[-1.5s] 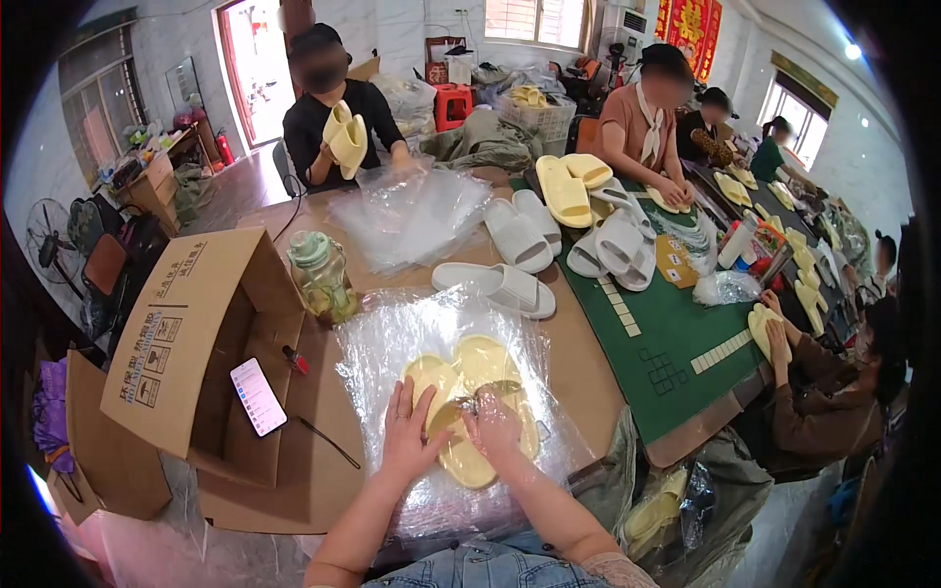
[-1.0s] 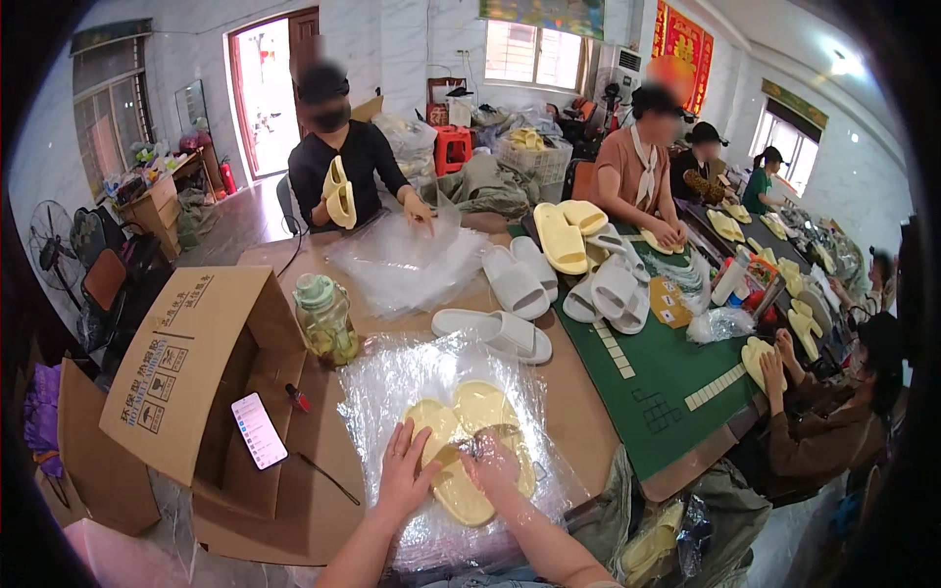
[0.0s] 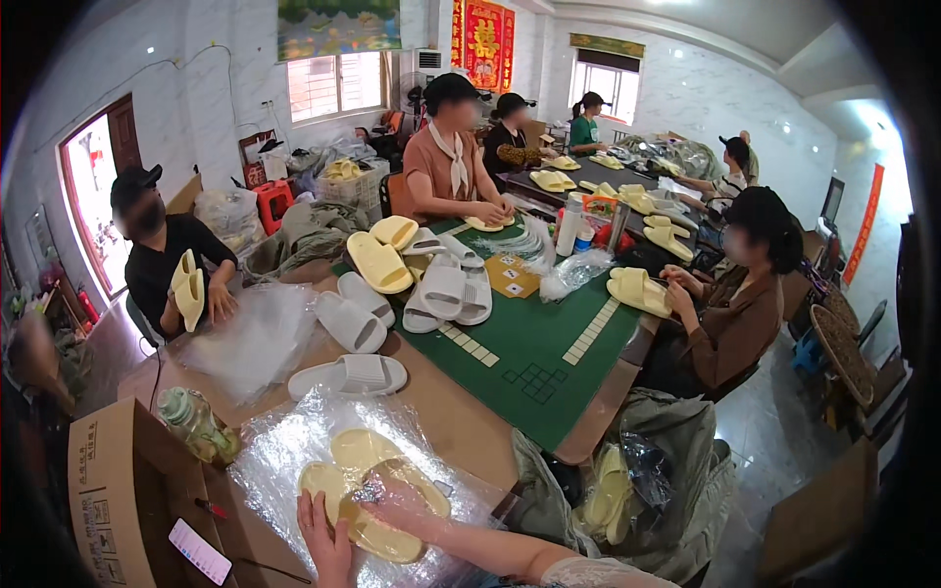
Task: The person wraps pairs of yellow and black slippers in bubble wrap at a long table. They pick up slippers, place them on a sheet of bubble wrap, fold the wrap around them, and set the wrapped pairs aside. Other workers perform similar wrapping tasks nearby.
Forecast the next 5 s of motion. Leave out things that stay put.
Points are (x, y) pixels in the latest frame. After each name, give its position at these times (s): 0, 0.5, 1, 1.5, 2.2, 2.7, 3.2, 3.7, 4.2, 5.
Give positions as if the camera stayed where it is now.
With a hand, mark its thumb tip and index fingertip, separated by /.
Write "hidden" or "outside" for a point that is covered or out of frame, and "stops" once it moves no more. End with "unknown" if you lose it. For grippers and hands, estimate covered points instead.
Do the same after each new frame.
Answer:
pair of yellow slippers in clear plastic wrap: (370, 490) (371, 491) (374, 491) (378, 493) (369, 495) (327, 509) (362, 509) (676, 450) (604, 490) (598, 496)
right hand: (360, 501)/(370, 482) (359, 500)/(368, 484) (360, 499)/(369, 480) (359, 500)/(364, 481) (467, 577)/(445, 565) (377, 509)/(393, 489) (405, 499)/(416, 491) (669, 441)/(677, 436) (588, 490)/(598, 486) (586, 485)/(585, 482)

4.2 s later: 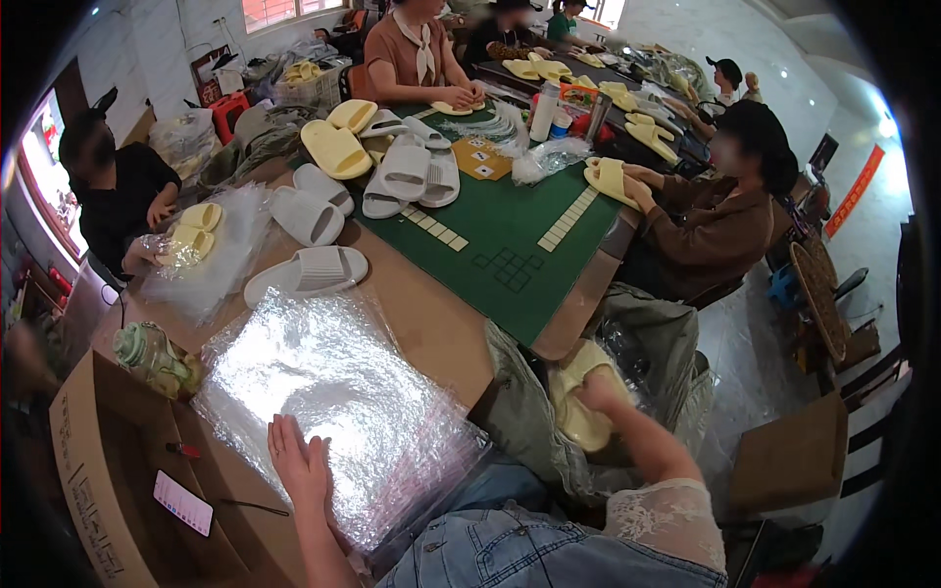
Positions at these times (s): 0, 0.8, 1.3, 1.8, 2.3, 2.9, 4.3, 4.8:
pair of yellow slippers in clear plastic wrap: (588, 394) (582, 402) (493, 488) stops
light gray slipper: (306, 275) (306, 275) (306, 275) (313, 242) (422, 240) (314, 378) (324, 366) (333, 399)
light gray slipper: (304, 216) (304, 216) (304, 216) (304, 216) (380, 300) (375, 383) (375, 383) (387, 371)
left hand: (311, 443)/(287, 418) (330, 440)/(298, 417) (332, 436)/(300, 417) (332, 434)/(300, 417) (330, 435)/(300, 417) (329, 436)/(299, 417) stops
right hand: (569, 392)/(578, 388) (566, 387)/(565, 383) (415, 301)/(412, 291) (359, 212)/(360, 221) (395, 155)/(396, 166) (288, 334)/(273, 316) (340, 438)/(327, 410) (355, 390)/(383, 362)

